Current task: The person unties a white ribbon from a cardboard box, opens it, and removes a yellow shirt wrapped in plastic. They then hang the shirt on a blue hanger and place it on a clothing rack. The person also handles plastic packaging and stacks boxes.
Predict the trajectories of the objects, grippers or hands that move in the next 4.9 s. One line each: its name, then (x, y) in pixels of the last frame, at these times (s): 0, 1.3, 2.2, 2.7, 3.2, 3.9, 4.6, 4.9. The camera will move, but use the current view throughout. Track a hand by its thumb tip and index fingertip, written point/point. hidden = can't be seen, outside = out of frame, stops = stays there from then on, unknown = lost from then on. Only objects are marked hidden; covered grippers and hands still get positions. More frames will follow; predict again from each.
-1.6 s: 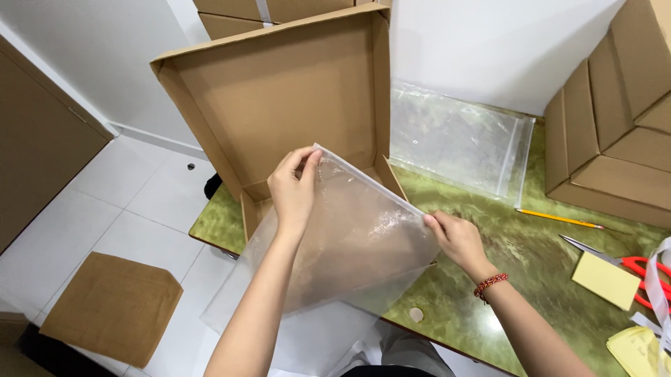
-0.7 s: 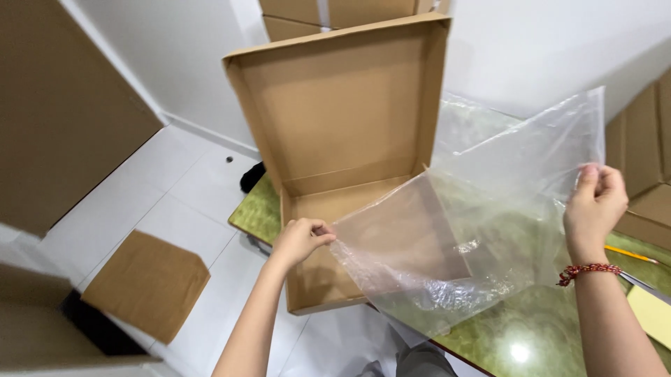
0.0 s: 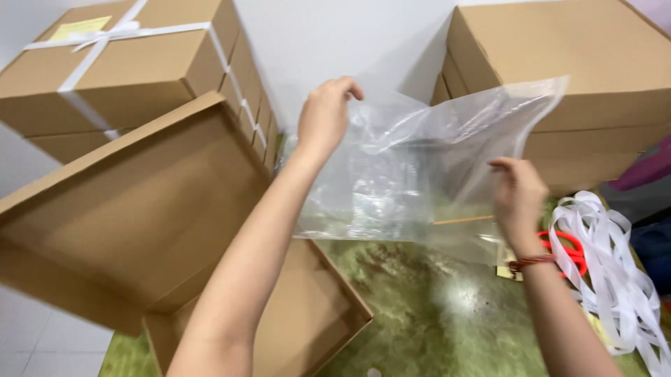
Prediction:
clear plastic zip bag: (419, 162) (355, 165) (352, 174) (358, 164) (364, 164) stops
plain cardboard box with hinged lid: (178, 267) (178, 267) (178, 267) (178, 267) (178, 267) (178, 267) (178, 267) (227, 262)
left hand: (336, 107)/(360, 99) (337, 203)/(341, 189) (332, 224)/(342, 206) (349, 201)/(343, 187) (325, 175)/(307, 168) (317, 143)/(299, 137) (315, 232)/(323, 225) (181, 367)/(178, 356)
right hand: (505, 170)/(492, 164) (410, 179)/(404, 155) (416, 195)/(429, 178) (412, 172)/(414, 152) (390, 184)/(396, 170) (390, 185)/(397, 170) (348, 175)/(351, 158) (276, 185)/(270, 166)

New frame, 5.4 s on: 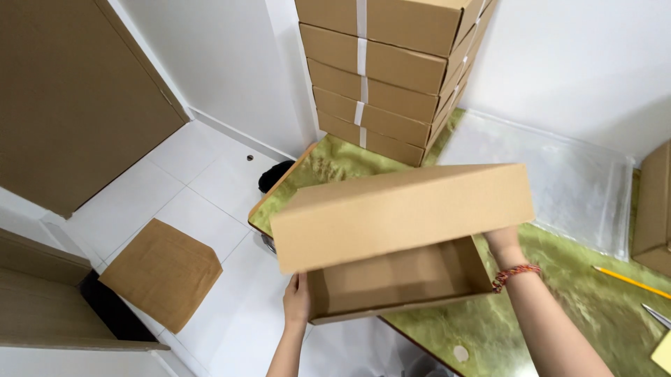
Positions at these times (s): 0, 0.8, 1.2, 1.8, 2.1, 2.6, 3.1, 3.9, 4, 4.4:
plain cardboard box with hinged lid: (398, 236) (392, 249) (396, 246) (419, 211) (419, 205) (405, 206) (403, 219) (514, 206) (581, 201) outside
left hand: (301, 270)/(307, 268) (296, 291)/(313, 280) (304, 279)/(313, 276) (270, 213)/(305, 222) (286, 200)/(293, 174) (301, 198)/(303, 177) (299, 219)/(309, 214) (403, 247)/(385, 218) (450, 244)/(435, 212) outside
right hand: (474, 189)/(474, 196) (506, 281)/(498, 271) (511, 262)/(508, 244) (587, 210)/(569, 182) (625, 192)/(573, 165) (561, 195)/(548, 171) (521, 216)/(518, 203) outside outside outside

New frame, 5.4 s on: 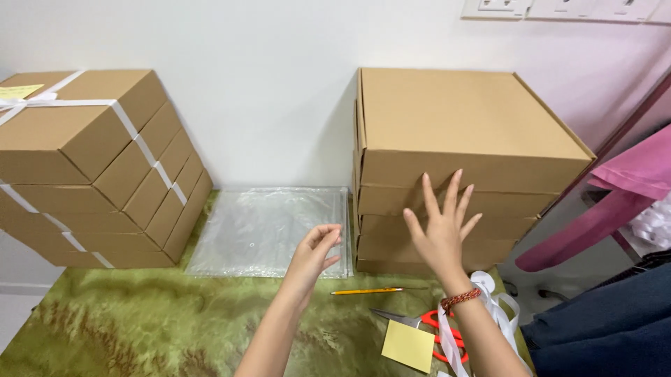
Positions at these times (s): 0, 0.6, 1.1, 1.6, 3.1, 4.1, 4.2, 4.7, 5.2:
cardboard box tied with white ribbon: (63, 120) (63, 120) (63, 120) (44, 120) (152, 316) (118, 367) (118, 360) stops
yellow sticky note with handwriting: (18, 93) (18, 93) (18, 93) outside (62, 304) (59, 365) (60, 362) (55, 362) (71, 345)
left hand: (338, 231)/(341, 227) (159, 289)/(157, 303) outside outside outside outside outside outside outside
right hand: (407, 213)/(423, 176) (238, 234)/(236, 220) (115, 174)/(118, 178) (76, 133)/(113, 158) (309, 316)/(297, 297) (200, 323)/(209, 301) (151, 333)/(156, 318) (111, 336)/(113, 350) (123, 331)/(122, 342)

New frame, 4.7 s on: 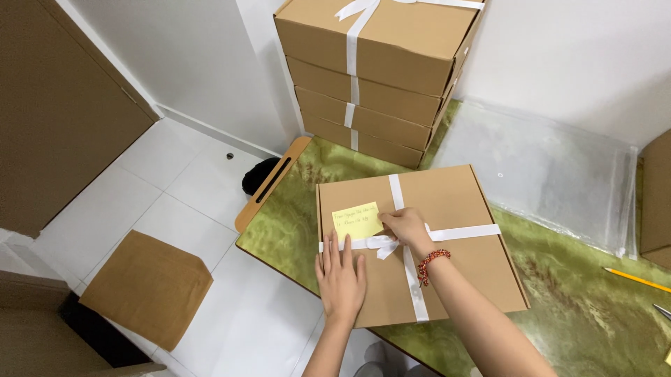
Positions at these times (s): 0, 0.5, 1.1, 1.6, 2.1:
yellow sticky note with handwriting: (358, 222) (373, 213) (606, 320) outside outside
left hand: (361, 257)/(347, 235) (363, 260)/(347, 236) (562, 341)/(572, 319) outside outside
right hand: (380, 215)/(383, 228) (394, 216)/(393, 225) (620, 339)/(611, 337) outside outside

